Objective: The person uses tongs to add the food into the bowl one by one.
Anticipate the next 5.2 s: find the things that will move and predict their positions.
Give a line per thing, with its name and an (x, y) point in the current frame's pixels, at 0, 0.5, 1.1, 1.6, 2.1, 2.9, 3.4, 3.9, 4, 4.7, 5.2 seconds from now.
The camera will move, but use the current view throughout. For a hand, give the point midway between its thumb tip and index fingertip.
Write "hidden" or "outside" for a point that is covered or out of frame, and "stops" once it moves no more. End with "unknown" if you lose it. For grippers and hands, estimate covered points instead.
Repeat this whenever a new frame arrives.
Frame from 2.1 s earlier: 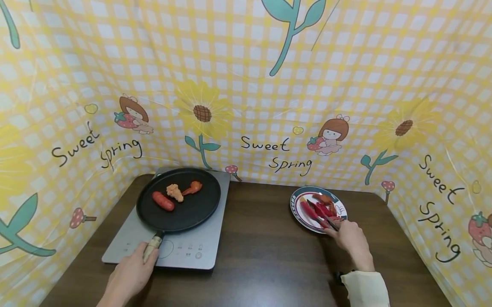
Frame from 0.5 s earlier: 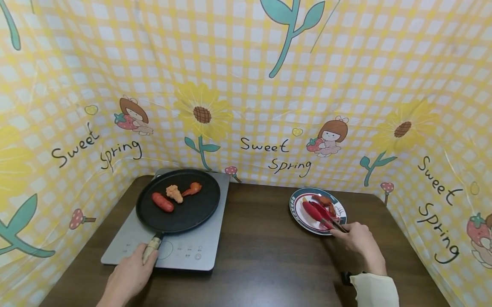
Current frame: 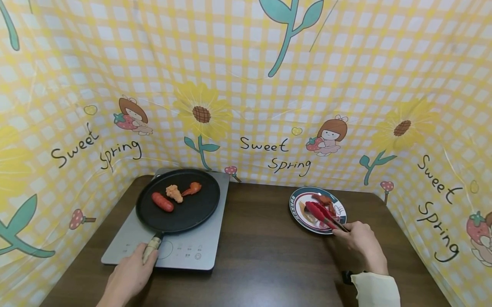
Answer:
red-tipped metal tongs: (328, 219) (329, 222) (332, 220) (331, 221) (330, 217) (325, 211) (315, 207) (300, 203) (296, 202) (274, 197) (256, 195)
silver-white fish piece: (311, 206) (311, 206) (313, 211) (314, 213) (312, 207) (305, 200) (294, 195) (279, 192) (276, 192) (254, 188) (235, 188)
right hand: (326, 232) (326, 234) (332, 234) (328, 233) (329, 231) (323, 219) (312, 214) (297, 213) (295, 215) (275, 211) (258, 207)

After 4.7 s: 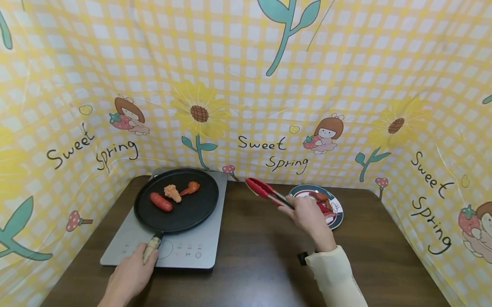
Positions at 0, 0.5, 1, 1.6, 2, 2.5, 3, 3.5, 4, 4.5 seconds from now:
red-tipped metal tongs: (273, 195) (255, 194) (241, 192) (227, 189) (224, 187) (220, 185) (217, 184) (212, 184) (205, 181) (201, 180)
silver-white fish piece: (253, 187) (234, 187) hidden hidden hidden hidden hidden hidden hidden (186, 179)
right hand: (274, 208) (257, 205) (243, 202) (230, 198) (226, 196) (222, 193) (218, 191) (213, 191) (207, 188) (203, 186)

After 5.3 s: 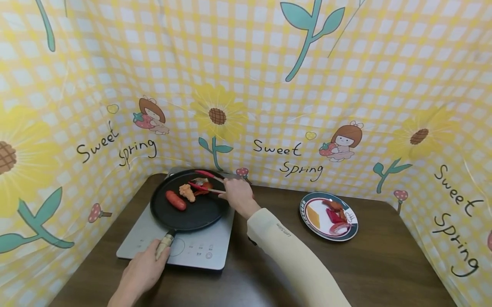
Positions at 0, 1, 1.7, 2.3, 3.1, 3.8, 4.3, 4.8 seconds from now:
red-tipped metal tongs: (214, 185) (246, 191) (293, 199) (322, 215) (334, 222) (332, 225) (331, 226) (335, 224)
right hand: (216, 191) (247, 198) (288, 212) (318, 221) (330, 231) (329, 241) (328, 240) (330, 236)

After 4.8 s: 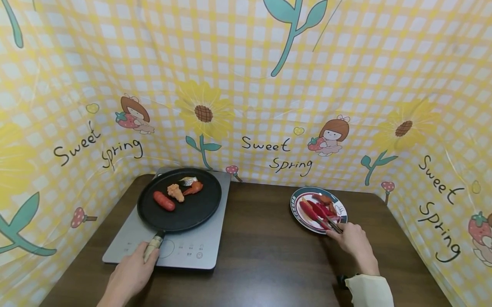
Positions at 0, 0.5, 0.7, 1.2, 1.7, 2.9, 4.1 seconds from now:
red-tipped metal tongs: (324, 218) (323, 217) (323, 216) (322, 220) (322, 218) (320, 211) (296, 212)
yellow cheese slice: (304, 212) (304, 210) (304, 211) (303, 212) (302, 202) (299, 189) (273, 197)
right hand: (320, 230) (319, 229) (320, 227) (318, 232) (318, 231) (314, 222) (291, 225)

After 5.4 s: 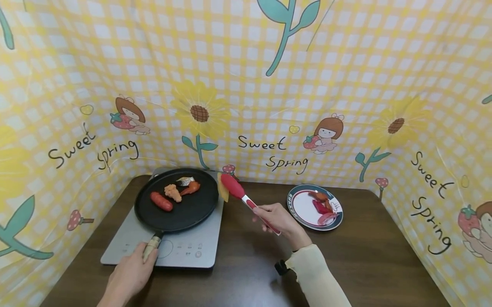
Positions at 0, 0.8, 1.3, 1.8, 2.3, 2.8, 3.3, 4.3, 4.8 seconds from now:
red-tipped metal tongs: (248, 201) (223, 205) (213, 209) (202, 214) (193, 216) (186, 218) (181, 217) (209, 203) (239, 199)
yellow cheese slice: (223, 188) (197, 196) (188, 202) (179, 212) (170, 215) (163, 218) stops
right hand: (244, 211) (221, 215) (213, 219) (207, 225) (199, 227) (193, 228) (188, 227) (211, 213) (238, 209)

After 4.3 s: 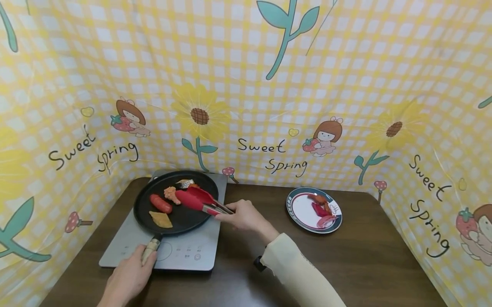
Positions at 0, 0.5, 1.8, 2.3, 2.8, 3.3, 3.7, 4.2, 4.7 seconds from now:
red-tipped metal tongs: (208, 205) (238, 201) (298, 206) (319, 213) (330, 216) (342, 225) (349, 230) stops
right hand: (211, 215) (238, 211) (296, 213) (316, 220) (329, 223) (341, 234) (349, 237) stops

